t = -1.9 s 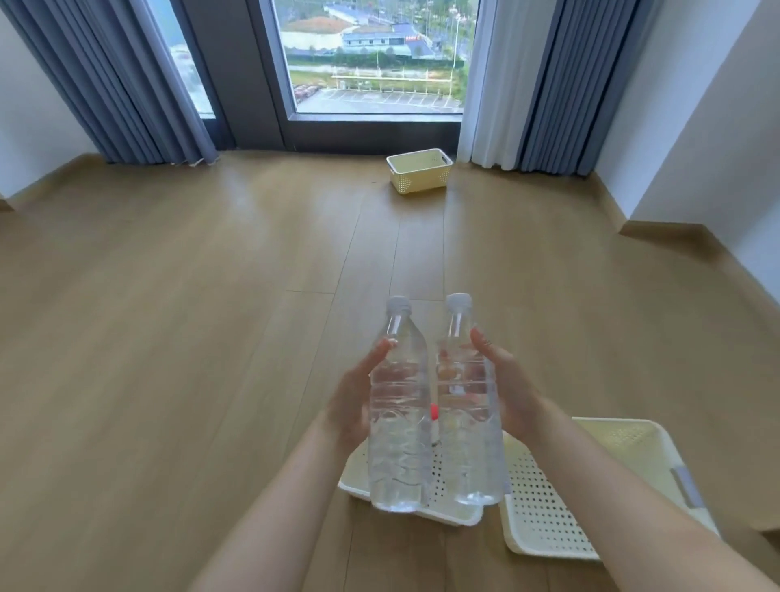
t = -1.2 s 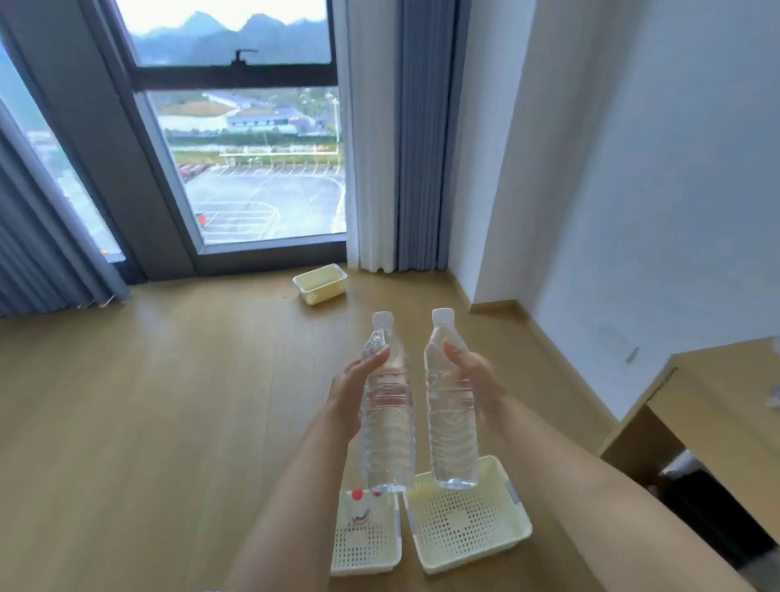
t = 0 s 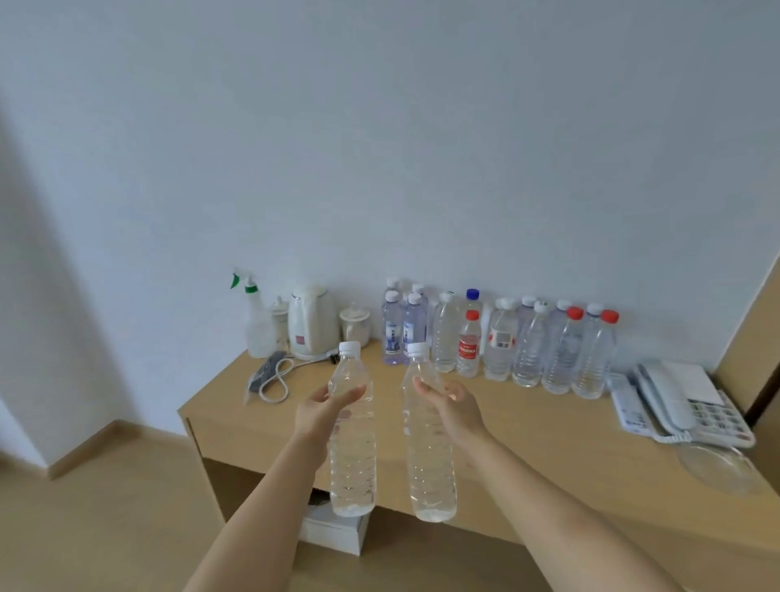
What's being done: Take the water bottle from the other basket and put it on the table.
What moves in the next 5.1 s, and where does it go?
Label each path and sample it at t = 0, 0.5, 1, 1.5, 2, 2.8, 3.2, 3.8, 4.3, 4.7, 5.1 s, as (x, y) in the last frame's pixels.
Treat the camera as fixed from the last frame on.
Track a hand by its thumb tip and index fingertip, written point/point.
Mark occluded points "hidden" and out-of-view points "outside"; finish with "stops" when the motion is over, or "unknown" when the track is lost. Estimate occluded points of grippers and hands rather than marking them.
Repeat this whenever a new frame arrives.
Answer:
clear white-capped water bottle: (352, 433) (372, 370) (384, 341) (388, 338) (388, 338) (388, 338) hidden hidden hidden hidden hidden
clear white-capped water bottle: (428, 437) (419, 375) (418, 344) (412, 341) (413, 342) (413, 342) hidden hidden hidden hidden hidden
left hand: (365, 390)/(356, 387) (392, 340)/(374, 338) (393, 331)/(379, 323) (396, 329)/(380, 322) (398, 333)/(368, 311) (280, 419)/(246, 405) outside unknown
right hand: (416, 377)/(433, 381) (410, 339)/(433, 339) (408, 330)/(429, 324) (402, 329)/(423, 323) (403, 318)/(428, 307) (302, 410)/(304, 383) outside/(75, 557) outside outside outside outside

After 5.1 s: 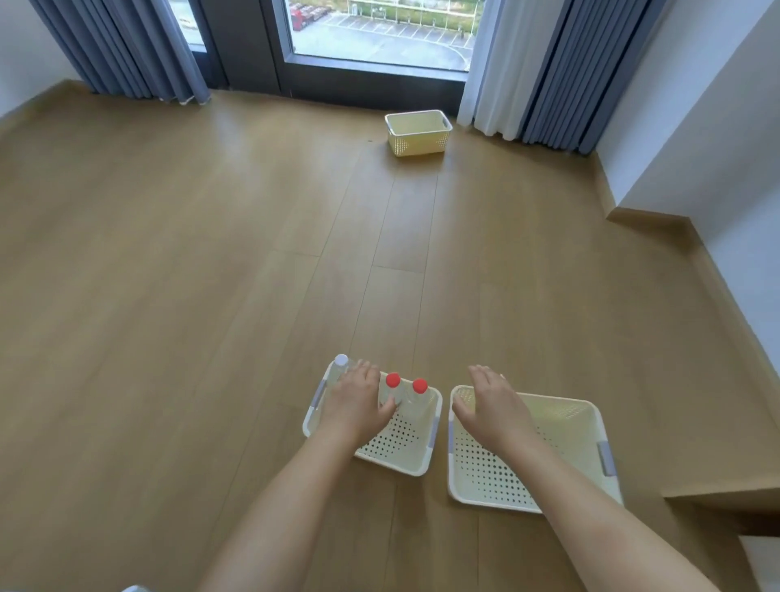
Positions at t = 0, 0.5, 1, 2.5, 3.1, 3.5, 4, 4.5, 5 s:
red-capped water bottle with picture label: (391, 395) (391, 395) (391, 395) (378, 400) (394, 431) (399, 393) (548, 260) outside hidden
red-capped unlabeled water bottle: (417, 404) (417, 404) (417, 404) (437, 407) (438, 447) (449, 403) (753, 240) hidden hidden
left hand: (394, 390)/(377, 360) (390, 420)/(378, 405) (401, 405)/(383, 377) (382, 386)/(368, 361) (396, 392)/(403, 394) (401, 351)/(410, 357) (608, 113)/(622, 145) unknown
right hand: (453, 390)/(470, 359) (420, 419)/(431, 395) (412, 412)/(431, 386) (437, 385)/(447, 368) (440, 401)/(425, 406) (452, 363)/(440, 362) outside/(712, 149) unknown

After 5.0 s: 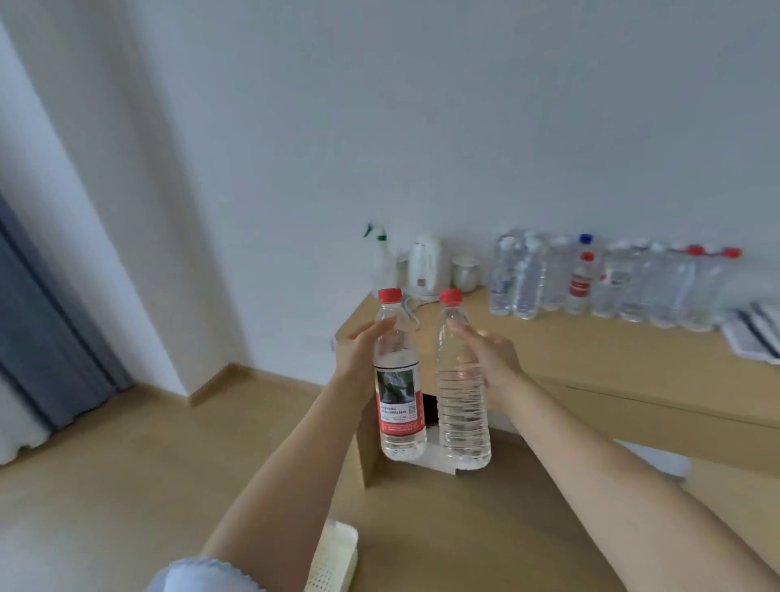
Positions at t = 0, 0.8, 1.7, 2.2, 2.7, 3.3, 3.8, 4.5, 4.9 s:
red-capped water bottle with picture label: (397, 378) (586, 337) (566, 298) (557, 300) (552, 299) (552, 299) (552, 299) hidden hidden
red-capped unlabeled water bottle: (461, 383) (669, 335) (604, 284) (593, 283) (594, 285) (594, 285) hidden hidden hidden
left hand: (395, 326)/(395, 325) (617, 278)/(606, 281) (592, 261)/(574, 260) (582, 261)/(560, 262) (592, 255)/(567, 248) (568, 321)/(539, 305) (456, 452)/(419, 445) outside outside
right hand: (447, 321)/(452, 333) (662, 283)/(657, 299) (599, 273)/(613, 270) (588, 269)/(602, 269) (596, 264)/(606, 257) (584, 315)/(581, 296) (481, 430)/(457, 398) outside outside

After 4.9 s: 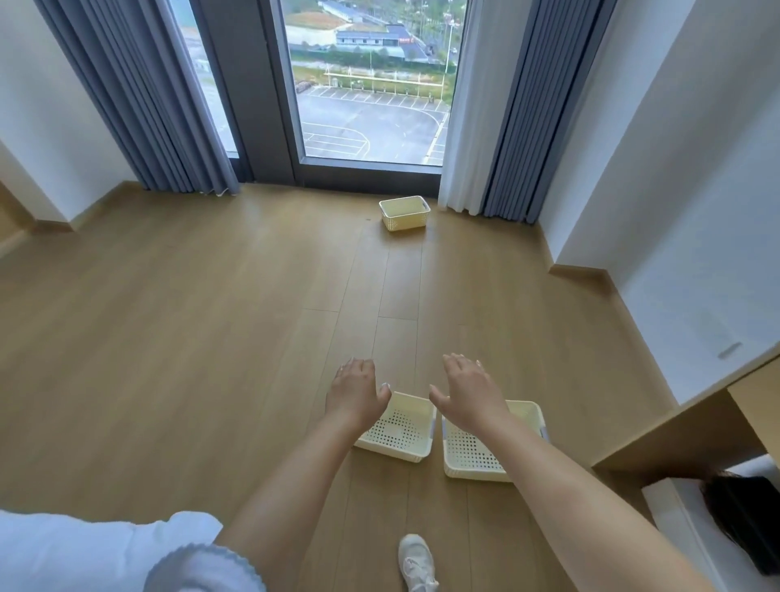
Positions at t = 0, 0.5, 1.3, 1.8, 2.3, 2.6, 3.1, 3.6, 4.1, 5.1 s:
clear white-capped water bottle: (368, 396) (368, 396) (368, 396) (368, 396) (368, 395) (363, 399) (363, 393) (366, 414) (371, 412) (445, 264)
clear white-capped water bottle: (385, 400) (385, 400) (385, 400) (385, 400) (387, 400) (395, 408) (403, 403) (393, 413) (401, 416) (492, 276)
left hand: (385, 379)/(369, 370) (392, 332)/(376, 326) (369, 405)/(361, 398) (373, 402)/(360, 386) (375, 398)/(363, 385) (368, 394)/(359, 388) (342, 376)/(353, 376) (361, 384)/(373, 387) (371, 391)/(375, 390) (457, 218)/(458, 236)
right hand: (430, 382)/(443, 354) (431, 336)/(440, 318) (390, 404)/(397, 389) (379, 403)/(393, 383) (380, 400)/(391, 384) (391, 396)/(403, 390) (408, 374)/(403, 376) (392, 381)/(383, 387) (398, 384)/(393, 391) (506, 211)/(489, 235)

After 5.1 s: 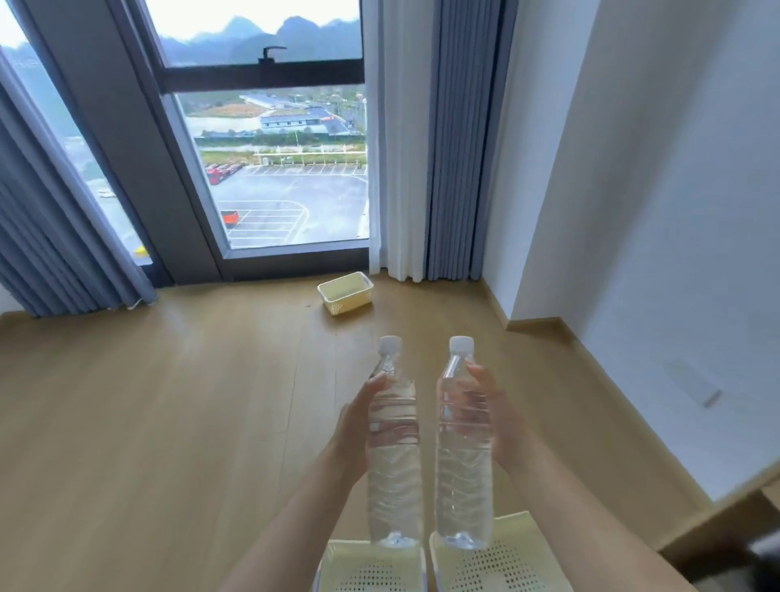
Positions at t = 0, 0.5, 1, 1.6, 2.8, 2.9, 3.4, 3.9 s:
clear white-capped water bottle: (394, 448) (581, 557) outside hidden hidden hidden hidden hidden
clear white-capped water bottle: (463, 448) outside hidden hidden hidden hidden hidden hidden
left hand: (397, 379)/(404, 391) (599, 431)/(607, 453) outside unknown
right hand: (462, 364)/(446, 385) (735, 453)/(684, 469) unknown

